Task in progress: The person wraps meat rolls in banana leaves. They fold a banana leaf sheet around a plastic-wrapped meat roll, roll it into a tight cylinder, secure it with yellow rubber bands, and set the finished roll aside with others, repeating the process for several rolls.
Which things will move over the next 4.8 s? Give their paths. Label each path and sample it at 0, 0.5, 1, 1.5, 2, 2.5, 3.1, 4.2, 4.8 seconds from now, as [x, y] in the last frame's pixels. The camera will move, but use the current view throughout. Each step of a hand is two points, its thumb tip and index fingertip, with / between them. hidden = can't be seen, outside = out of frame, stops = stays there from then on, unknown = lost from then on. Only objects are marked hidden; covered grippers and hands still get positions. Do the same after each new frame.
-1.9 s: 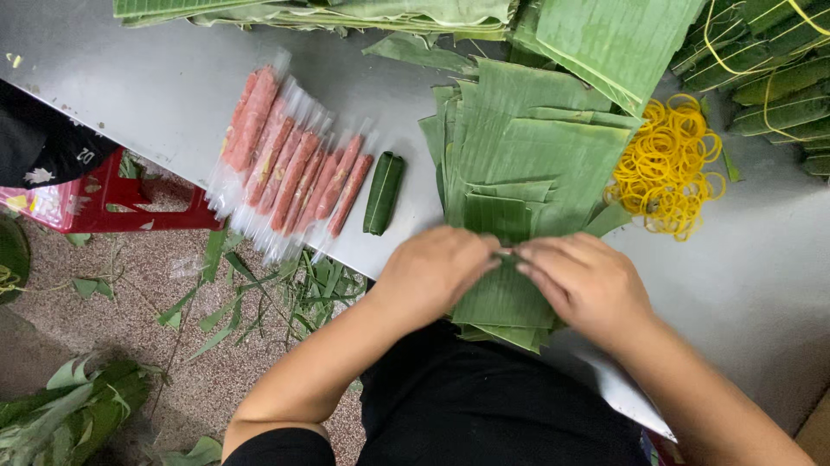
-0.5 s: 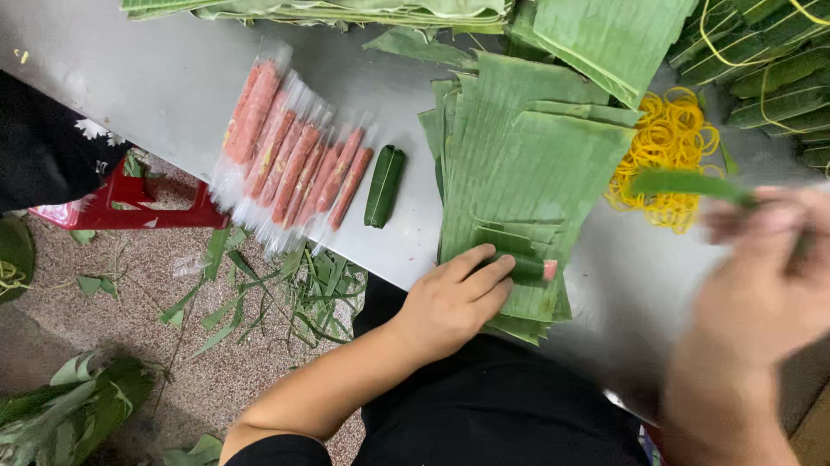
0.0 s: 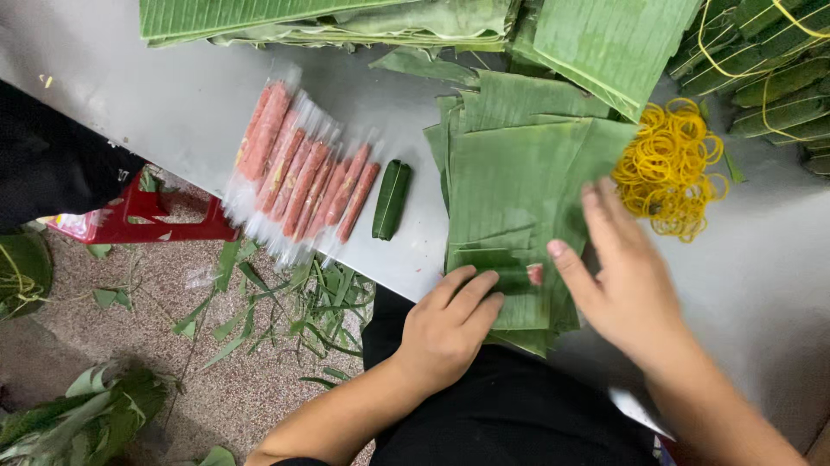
banana leaf roll: [506, 278] [517, 277] [515, 265] [504, 242] [502, 211] [489, 159] [484, 247] [518, 289] [511, 256]
left hand: [484, 317]/[496, 294] [492, 308]/[505, 291] [506, 284]/[507, 252] [494, 255]/[492, 234] [494, 223]/[490, 199] [484, 186]/[480, 137] [495, 266]/[496, 227] [507, 322]/[517, 244] [488, 329]/[495, 299]
right hand: [556, 245]/[589, 186] [518, 289]/[526, 244] [522, 294]/[519, 267] [516, 268]/[510, 240] [514, 228]/[509, 200] [507, 179]/[502, 141] [514, 273]/[518, 204] [507, 331]/[501, 283] [508, 274]/[516, 250]

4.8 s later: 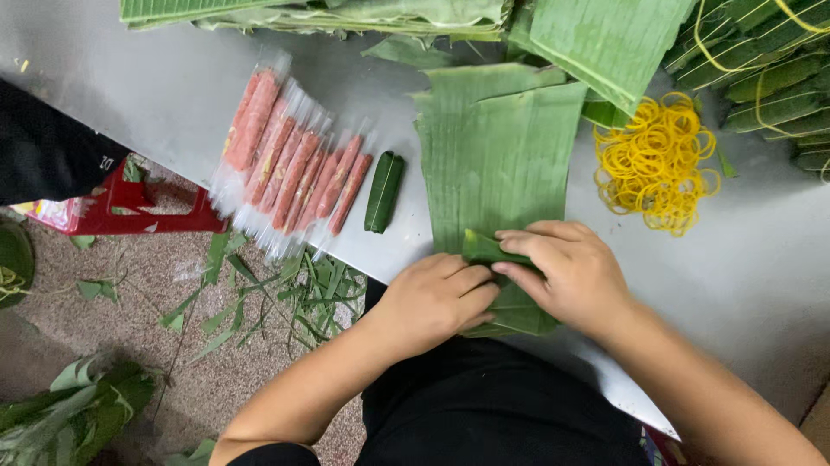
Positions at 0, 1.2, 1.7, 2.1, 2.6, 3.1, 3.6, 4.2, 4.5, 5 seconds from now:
banana leaf roll: [503, 250] [513, 221] [524, 186] [509, 170] [500, 233] [489, 258] [517, 271] [514, 303] [499, 309] [544, 270]
left hand: [480, 323]/[487, 293] [501, 233]/[504, 208] [510, 195]/[509, 173] [500, 192]/[500, 138] [509, 246]/[516, 202] [493, 263]/[492, 219] [493, 335]/[499, 210] [495, 308]/[527, 256] [482, 304]/[540, 292] [504, 306]/[546, 268]
right hand: [500, 268]/[509, 245] [524, 249]/[522, 219] [532, 205]/[533, 173] [523, 193]/[526, 159] [540, 233]/[531, 176] [501, 310]/[486, 251] [524, 330]/[515, 246] [502, 312]/[493, 285] [491, 312]/[487, 285] [556, 274]/[537, 259]

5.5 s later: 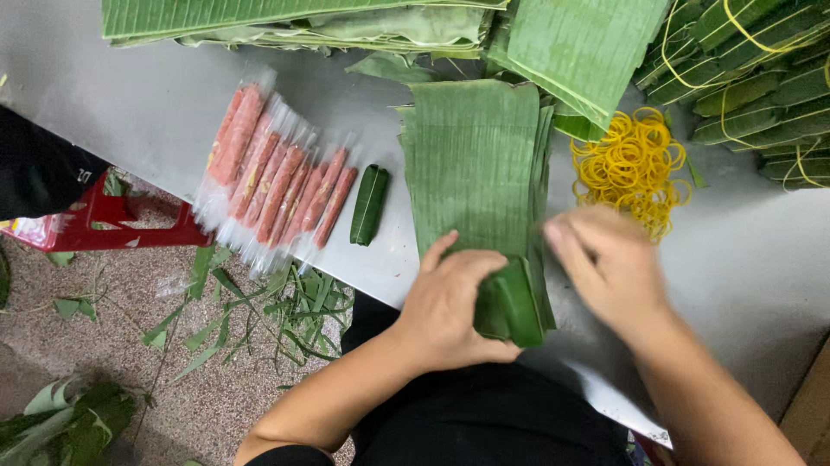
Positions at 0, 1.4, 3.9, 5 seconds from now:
banana leaf roll: [514, 300] [477, 260] [382, 222] [362, 238]
left hand: [520, 347]/[504, 259] [484, 302]/[462, 204] [408, 245]/[386, 190] [328, 116]/[366, 76]
right hand: [549, 236]/[550, 235] [532, 303]/[512, 297] unknown

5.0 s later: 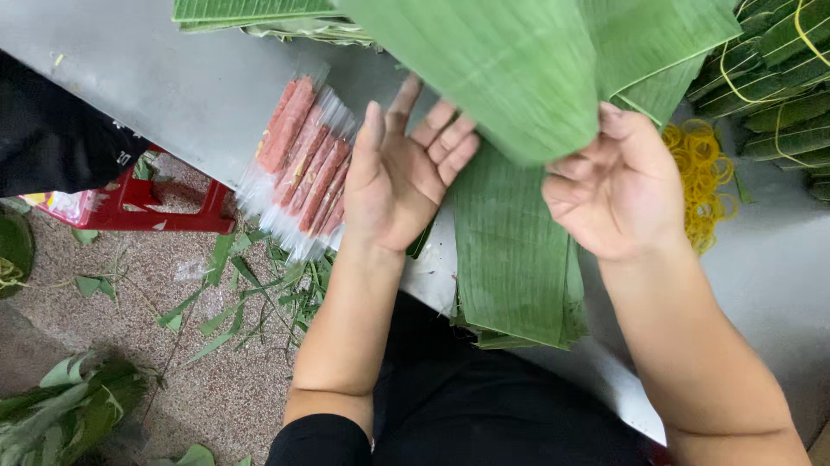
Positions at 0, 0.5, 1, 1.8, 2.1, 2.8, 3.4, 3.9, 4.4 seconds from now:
large banana leaf sheet: [499, 65] [488, 112] [478, 124] [469, 169] [369, 152] [318, 164] [516, 220] stops
left hand: [373, 111]/[408, 74] [424, 128]/[457, 108] [353, 169]/[366, 139] [414, 189]/[415, 164] [353, 174]/[365, 155] [332, 173]/[352, 150] [491, 262]/[460, 187] [409, 248]/[419, 209] [405, 190]/[435, 168]
right hand: [611, 110]/[592, 124] [642, 171]/[614, 166] [547, 212]/[558, 234] [563, 208]/[546, 217] [601, 258]/[577, 269] [697, 239]/[645, 287] [509, 277]/[502, 296] unknown

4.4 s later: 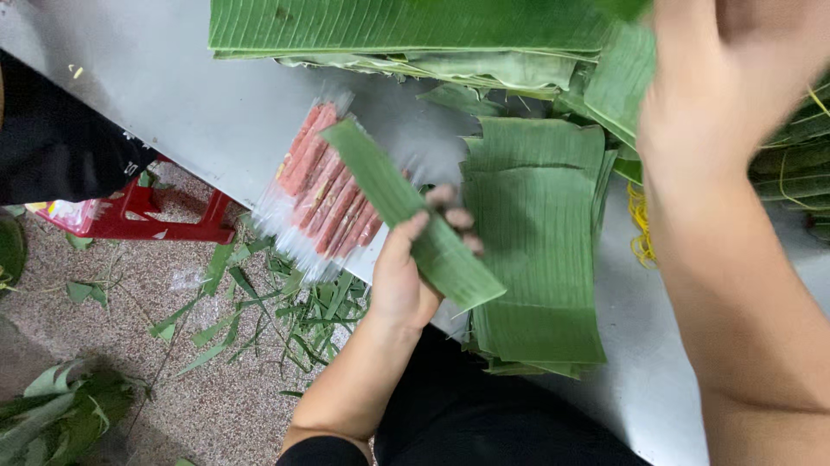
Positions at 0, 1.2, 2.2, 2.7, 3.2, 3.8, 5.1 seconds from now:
banana leaf sheet with pale rib: [584, 10] [357, 155] [509, 230] [490, 196] [418, 225] [402, 202] [505, 323]
left hand: [418, 213]/[447, 192] [328, 177]/[349, 162] [485, 235]/[476, 211] [449, 243]/[448, 215] [377, 211]/[423, 197] [403, 218]/[393, 180] [449, 268]/[494, 265]
right hand: outside [577, 271]/[557, 292] outside [502, 308]/[498, 266] [645, 275]/[623, 324] [503, 310]/[498, 309] [503, 374]/[482, 329]

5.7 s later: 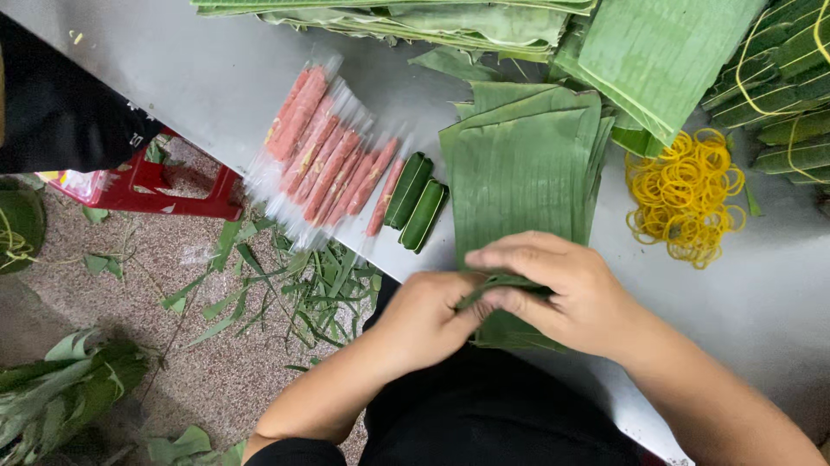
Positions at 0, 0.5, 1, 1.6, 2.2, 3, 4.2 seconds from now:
plastic-wrapped meat roll: [384, 197] [389, 177] [435, 246] [506, 255] [508, 252] [506, 264] [508, 256]
banana leaf sheet with pale rib: [499, 285] [511, 229] [503, 234] [511, 240] [509, 236] [489, 258] [508, 251]
left hand: [497, 301]/[480, 296] [386, 198]/[373, 182] [443, 249]/[437, 203] [482, 264]/[468, 268] [487, 271]/[497, 248] [483, 334]/[495, 295] [497, 273]/[496, 243]
right hand: [510, 299]/[504, 267] [512, 286]/[482, 261] [498, 292]/[493, 245] [531, 263]/[547, 260] [530, 277]/[517, 253] [515, 291]/[504, 257] [519, 278]/[519, 245]

